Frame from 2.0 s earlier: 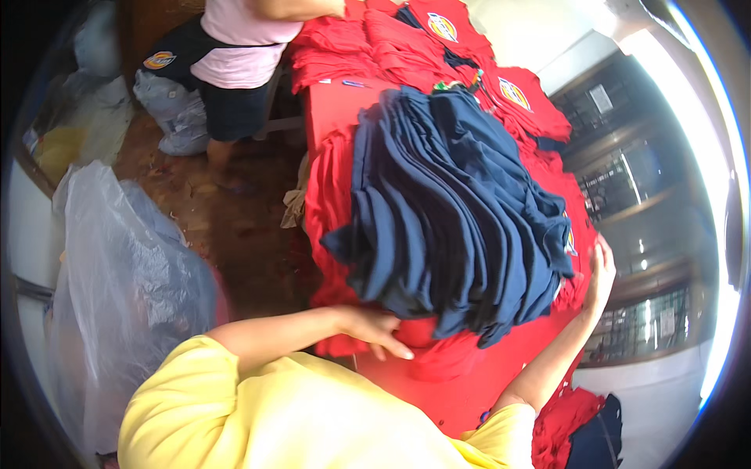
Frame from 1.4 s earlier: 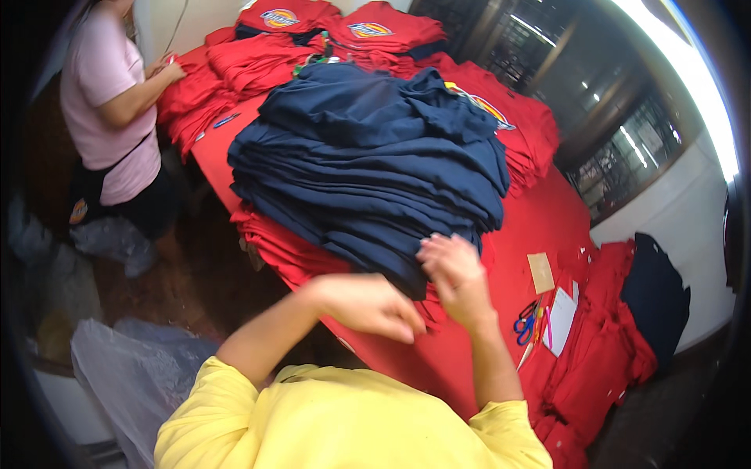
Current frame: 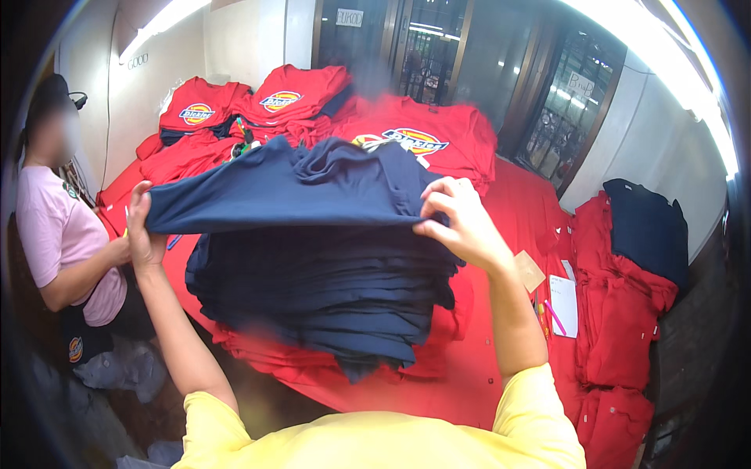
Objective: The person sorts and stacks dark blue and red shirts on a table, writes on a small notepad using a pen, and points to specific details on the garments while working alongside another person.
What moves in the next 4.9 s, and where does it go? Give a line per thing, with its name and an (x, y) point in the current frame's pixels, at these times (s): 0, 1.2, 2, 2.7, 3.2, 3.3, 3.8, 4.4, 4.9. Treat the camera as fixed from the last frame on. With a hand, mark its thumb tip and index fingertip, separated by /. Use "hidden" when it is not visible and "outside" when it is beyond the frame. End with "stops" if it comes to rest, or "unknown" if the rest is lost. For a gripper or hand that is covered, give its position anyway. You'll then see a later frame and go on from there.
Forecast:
thick bundle of navy shirts: (299, 190) (314, 205) (313, 212) (309, 210) (309, 215) (306, 214) (300, 213) stops
left hand: (147, 195)/(149, 181) (414, 139)/(399, 152) (399, 202)/(378, 196) (406, 206)/(371, 205) (408, 223)/(373, 214) (397, 209)/(363, 207) (396, 220)/(360, 217) (400, 249)/(370, 228) (399, 257)/(366, 232)
right hand: (421, 229)/(430, 211) (450, 195)/(442, 174) (430, 224)/(435, 213) (434, 221)/(436, 212) (425, 225)/(428, 219) (423, 242)/(423, 233) (423, 267)/(421, 256) (420, 255)/(427, 248) (421, 251)/(426, 248)

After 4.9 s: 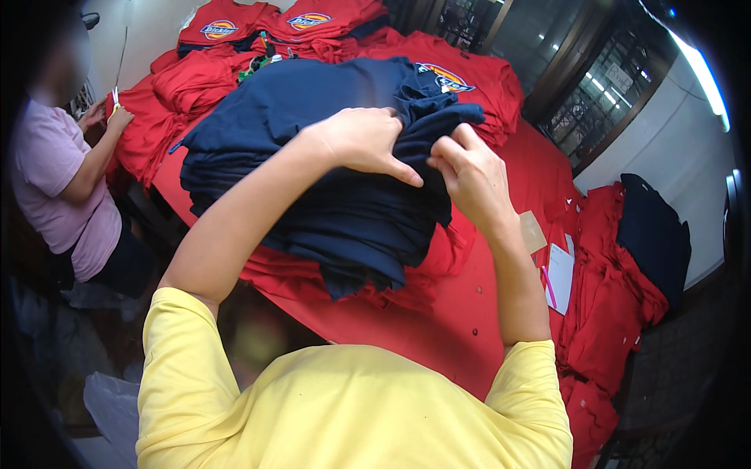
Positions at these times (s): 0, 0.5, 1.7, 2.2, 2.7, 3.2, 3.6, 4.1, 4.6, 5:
thick bundle of navy shirts: (317, 106) (281, 61) (250, 105) (255, 98) (275, 82) (226, 87) (236, 141) (225, 147) stops
stack of navy shirts with small logo patch: (334, 217) (334, 217) (349, 182) (362, 170) (352, 210) (380, 232) (385, 229) (379, 228) (418, 160) (421, 157)
stack of plain red shirts: (370, 293) (370, 293) (370, 293) (371, 293) (421, 338) (311, 328) (312, 328) (315, 334) (380, 262) (378, 256)
left hand: (412, 167)/(382, 137) (227, 58)/(248, 71) (262, 143)/(272, 163) (262, 138)/(272, 156) (205, 71)/(211, 75) (172, 55)/(178, 45) (197, 182)/(198, 176) (253, 232)/(253, 220) (325, 157)/(293, 142) (433, 265)/(443, 232)
right hand: (437, 163)/(442, 160) (391, 123)/(393, 100) (404, 144)/(420, 128) (440, 187)/(441, 187) (461, 259)/(467, 254) (532, 279)/(533, 276) (525, 287)/(527, 282) (458, 326)/(477, 309) (535, 235)/(536, 228) (503, 231)/(507, 216)

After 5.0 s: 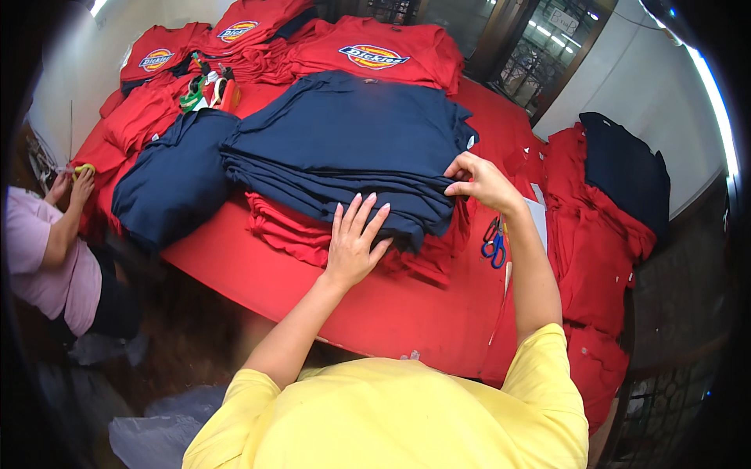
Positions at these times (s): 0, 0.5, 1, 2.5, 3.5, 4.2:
left hand: (386, 241)/(386, 207) (382, 239)/(382, 207) (396, 240)/(400, 208) (384, 247)/(396, 221) (403, 145)/(393, 144) (413, 151)/(405, 145)
right hand: (449, 192)/(451, 175) (455, 169)/(447, 168) (432, 179)/(433, 177) (431, 198)/(428, 196) (421, 219)/(423, 210) (438, 199)/(445, 191)

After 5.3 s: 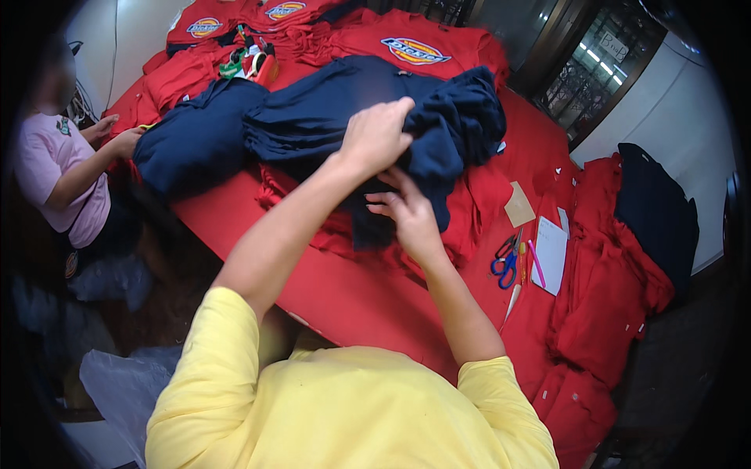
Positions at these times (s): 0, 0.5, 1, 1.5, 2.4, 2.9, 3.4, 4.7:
stack of navy shirts with small logo patch: (381, 111) (390, 190) (415, 251) (507, 335) (503, 353) stops
pink pen: (537, 264) (537, 264) (537, 264) (537, 264) (537, 264) (522, 252) (521, 237) (524, 208)
blue-handled scissors: (506, 265) (506, 265) (506, 265) (509, 257) (515, 244) (512, 249) hidden (515, 226)
left hand: (400, 133)/(403, 108) (441, 325)/(458, 305) (349, 300)/(355, 286) (415, 345)/(429, 330) (516, 263)/(517, 260) (487, 276)/(507, 259) (512, 270)/(512, 247) (273, 149)/(269, 140)
right hand: (388, 191)/(381, 175) (401, 203)/(394, 188) (426, 213)/(418, 193) (608, 324)/(609, 314) (618, 390)/(621, 382) (509, 261)/(528, 241) (518, 248)/(527, 235) (454, 215)/(446, 195)

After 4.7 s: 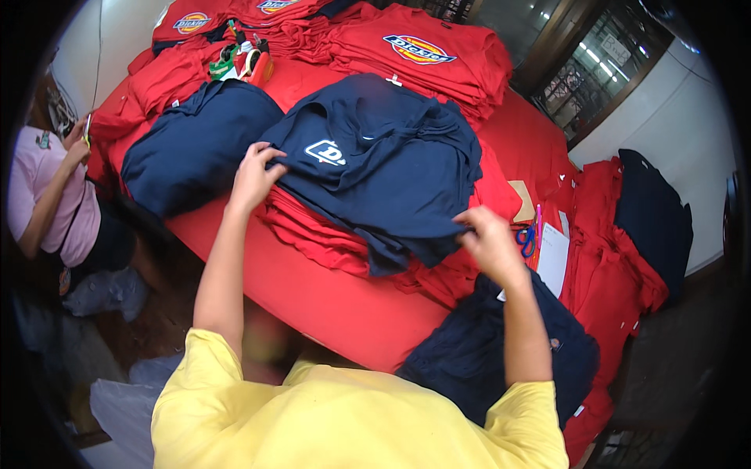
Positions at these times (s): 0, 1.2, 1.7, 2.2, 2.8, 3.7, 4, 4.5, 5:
navy shirts with white logo: (375, 158) (371, 143) (363, 134) (357, 134) (349, 121) (172, 136) (194, 172) (207, 154) (207, 154)
thin batch of plain navy shirts: (393, 256) (403, 242) (396, 230) (386, 226) (386, 226) (386, 226) (357, 163) (348, 156) (355, 148)
left hand: (276, 159)/(271, 149) (442, 176)/(433, 175) (426, 144)/(409, 141) (428, 172)/(422, 155) (376, 156)/(385, 133) (124, 91)/(134, 77) (140, 155)/(153, 130) (308, 202)/(329, 178) (304, 167)/(312, 161)
right hand: (468, 231)/(462, 211) (439, 259)/(453, 247) (434, 234)/(441, 231) (457, 188)/(456, 184) (473, 159)/(456, 131) (257, 215)/(251, 189) (424, 228)/(428, 223) (433, 208)/(438, 202) (438, 206)/(440, 201)

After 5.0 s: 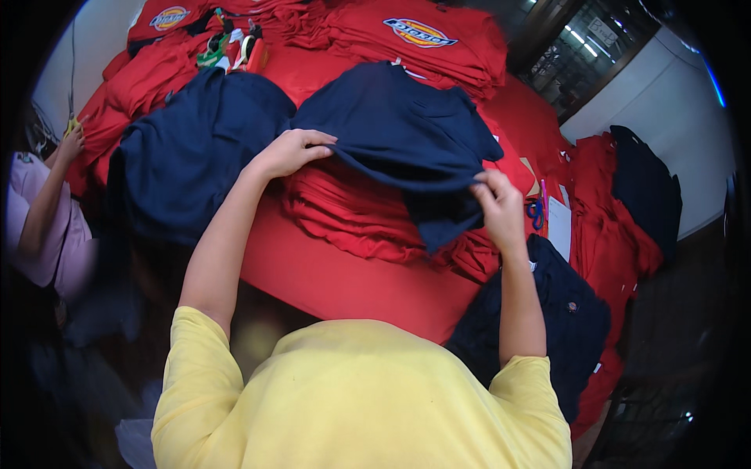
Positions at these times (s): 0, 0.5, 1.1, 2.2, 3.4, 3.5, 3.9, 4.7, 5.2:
thin batch of plain navy shirts: (393, 131) (475, 116) (661, 261) (556, 324) (526, 308) (525, 304) (522, 309) (513, 294) (513, 294)
left hand: (327, 153)/(333, 147) (320, 34)/(337, 12) (602, 17)/(634, 6) (502, 342)/(503, 334) (497, 337)/(518, 306) (486, 343)/(507, 308) (468, 357)/(492, 319) (459, 341)/(460, 311) (455, 341)/(450, 316)
right hand: (475, 187)/(474, 182) (556, 178)/(553, 165) unknown

